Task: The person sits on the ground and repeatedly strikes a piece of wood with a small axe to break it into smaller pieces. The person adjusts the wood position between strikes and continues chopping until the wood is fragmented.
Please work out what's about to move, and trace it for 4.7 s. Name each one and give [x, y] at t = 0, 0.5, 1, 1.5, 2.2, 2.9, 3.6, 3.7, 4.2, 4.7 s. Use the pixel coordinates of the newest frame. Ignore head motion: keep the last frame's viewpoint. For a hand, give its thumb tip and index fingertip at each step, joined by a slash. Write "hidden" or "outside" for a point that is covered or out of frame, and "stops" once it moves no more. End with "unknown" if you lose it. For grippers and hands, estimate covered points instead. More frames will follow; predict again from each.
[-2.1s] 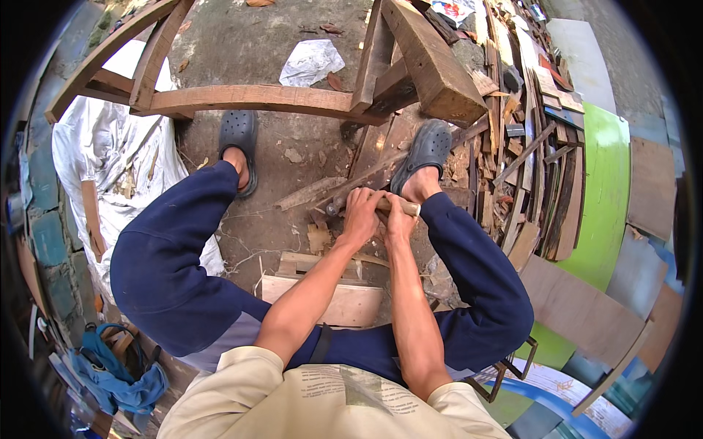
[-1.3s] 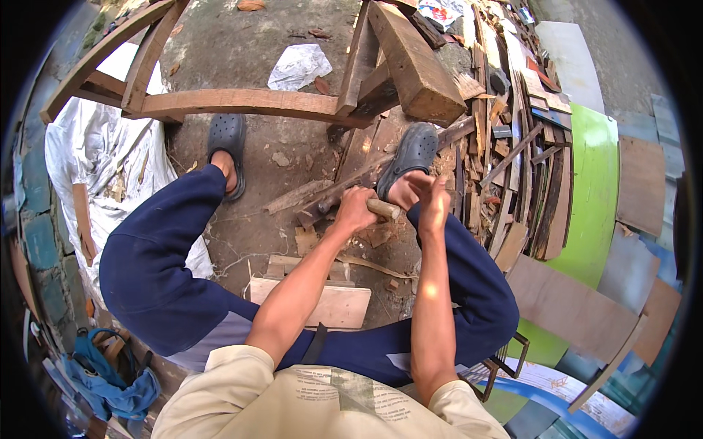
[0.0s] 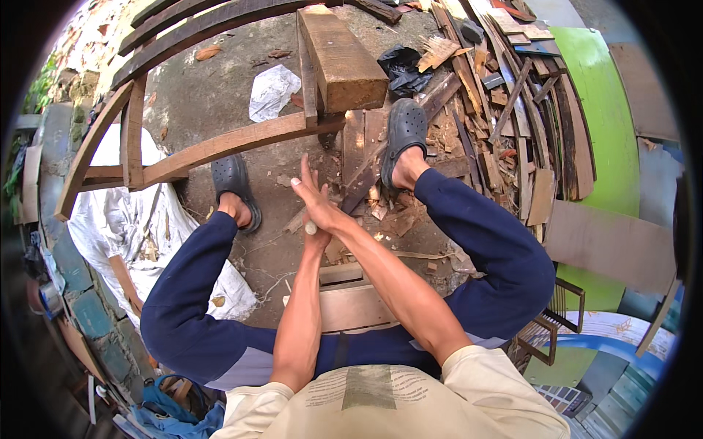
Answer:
claw hammer with wooden handle: [314, 225] [282, 222] [279, 236] [281, 219] [384, 242] [380, 227] [359, 213] [355, 208] [339, 208] [319, 198]
long dark wooden plank: [384, 154] [384, 154] [384, 154] [384, 154] [384, 154] [380, 158] [376, 159] [377, 156] [376, 160] [371, 165]
left hand: [345, 208]/[319, 175] [286, 207]/[278, 215] [274, 215]/[272, 229] [275, 195]/[277, 205] [368, 235]/[362, 213] [328, 217]/[313, 216] [332, 217]/[318, 218] stops
right hand: [294, 180]/[308, 158] [346, 207]/[344, 202] [328, 202]/[325, 208] [359, 203]/[361, 207] [373, 220]/[371, 223] [366, 241]/[371, 221] [349, 218]/[361, 223] [344, 212]/[355, 217] [324, 207]/[337, 209] [296, 197]/[310, 200]

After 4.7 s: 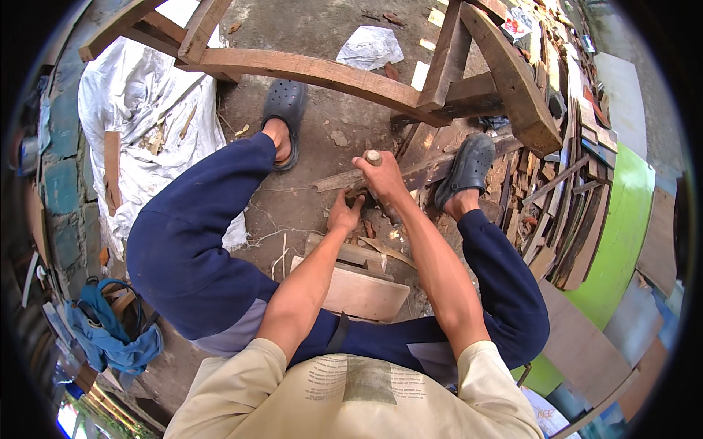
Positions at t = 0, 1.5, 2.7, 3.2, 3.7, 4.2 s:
claw hammer with wooden handle: [376, 176] [386, 209] [457, 187] [388, 215] [402, 214] [401, 209]
right hand: [355, 162]/[364, 173] [363, 223]/[370, 212] [448, 177]/[451, 189] [372, 235]/[382, 228] [391, 239]/[398, 234] [386, 208]/[397, 211]

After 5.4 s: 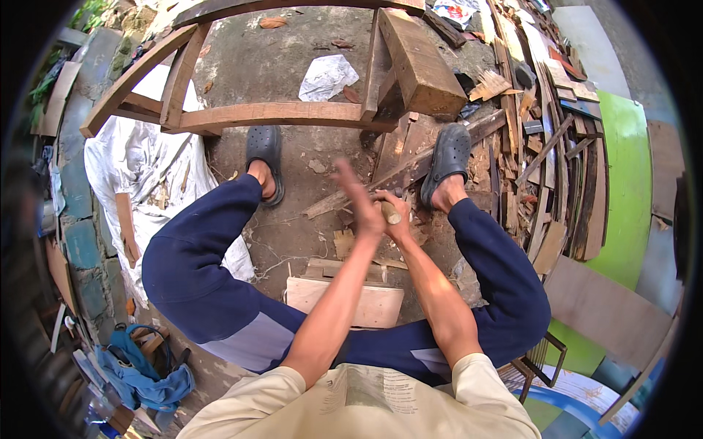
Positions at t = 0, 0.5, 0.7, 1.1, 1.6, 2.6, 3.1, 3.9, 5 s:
claw hammer with wooden handle: [386, 207] [397, 195] [410, 202] [403, 195] [403, 199] [389, 206] [400, 206] [390, 211] [372, 215]
left hand: [392, 187]/[376, 158] [371, 165]/[360, 142] [409, 172]/[395, 147] [351, 187]/[351, 175] [388, 214]/[396, 184] [387, 213]/[394, 199] [402, 207]/[406, 201] [395, 212]/[393, 204] [387, 221]/[385, 210]
right hand: [381, 198]/[380, 189] [389, 192]/[387, 187] [393, 192]/[388, 189] [397, 183]/[397, 186] [404, 180]/[401, 188] [398, 198]/[398, 200] [416, 196]/[413, 200] [401, 204]/[400, 208] [386, 166]/[408, 162]

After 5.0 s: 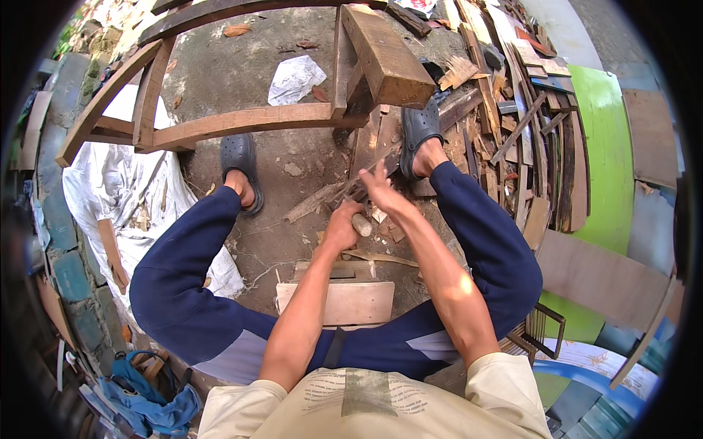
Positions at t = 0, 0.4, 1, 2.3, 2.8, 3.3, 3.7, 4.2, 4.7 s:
claw hammer with wooden handle: [354, 217] [343, 234] [310, 218] [334, 214] [390, 218] [453, 232] [445, 246] [452, 250] [432, 255]
long dark wooden plank: [398, 156] [398, 156] [398, 156] [421, 162] [415, 160] [415, 146] [414, 146] [407, 164] [392, 171]
left hand: [369, 222]/[366, 211] [356, 234]/[354, 217] [336, 210]/[323, 218] [359, 212]/[343, 222] [397, 223]/[388, 211] [361, 187]/[334, 169] [349, 207]/[331, 185] [327, 217]/[325, 199] [317, 223]/[307, 199]
right hand: [362, 168]/[384, 161] [329, 197]/[352, 185] [357, 202]/[349, 204] [378, 223]/[381, 220] [387, 229]/[394, 207] [472, 222]/[467, 219] [472, 236]/[465, 228] [480, 228]/[471, 231] [457, 222]/[448, 238]

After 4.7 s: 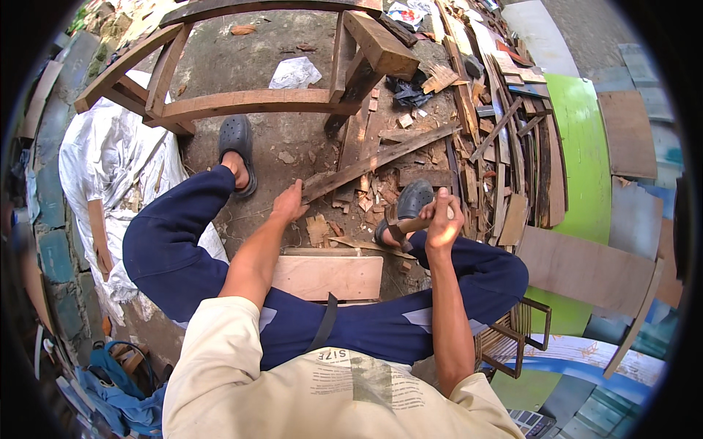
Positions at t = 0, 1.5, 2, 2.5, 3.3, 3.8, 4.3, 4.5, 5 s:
claw hammer with wooden handle: [421, 223] [303, 197] [297, 200] [302, 201] [359, 173] [368, 195] [366, 202] [361, 206] [381, 204]
left hand: [307, 209]/[299, 186] [284, 186]/[287, 192] [291, 191]/[285, 194] [209, 167]/[222, 168] [380, 143]/[373, 129] [326, 201]/[330, 210] [326, 208]/[326, 217] [315, 195]/[320, 206] [300, 178]/[296, 191]
right hand: [442, 190]/[434, 207] [278, 221]/[286, 219] [287, 212]/[296, 209] [299, 208]/[302, 200] [351, 165]/[355, 172] [362, 179]/[366, 189] [358, 190]/[361, 200] [354, 198]/[357, 207] [375, 185]/[374, 199]

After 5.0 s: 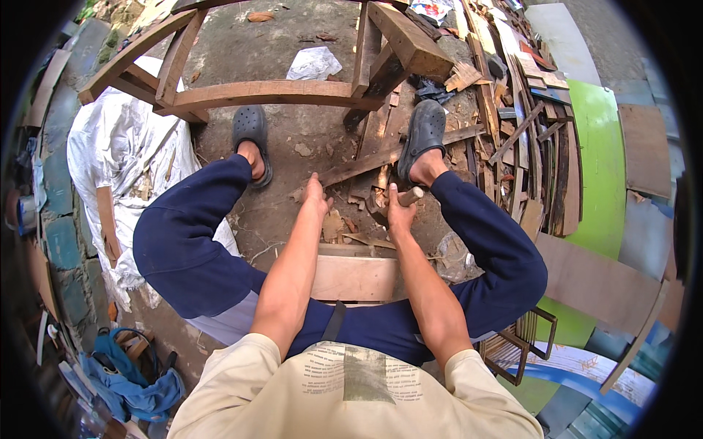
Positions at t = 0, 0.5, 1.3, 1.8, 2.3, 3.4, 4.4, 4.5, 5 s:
claw hammer with wooden handle: [397, 203] [401, 170] [403, 162] [402, 167] [340, 178] [407, 166] [384, 172] [358, 184] [309, 174]
left hand: [315, 172]/[310, 185] [329, 178]/[293, 187] [370, 177]/[356, 151] [416, 174]/[412, 162] [352, 177]/[353, 174] [420, 170]/[424, 164] [397, 181]/[397, 168] [375, 183]/[374, 170] [320, 160]/[310, 169]
right hand: [392, 184]/[390, 198] [425, 137]/[409, 158] [433, 142]/[413, 151] [442, 152]/[422, 153] [351, 162]/[349, 163] [463, 160]/[453, 159] [424, 117]/[418, 112] [381, 125]/[380, 116] [375, 178]/[373, 176]

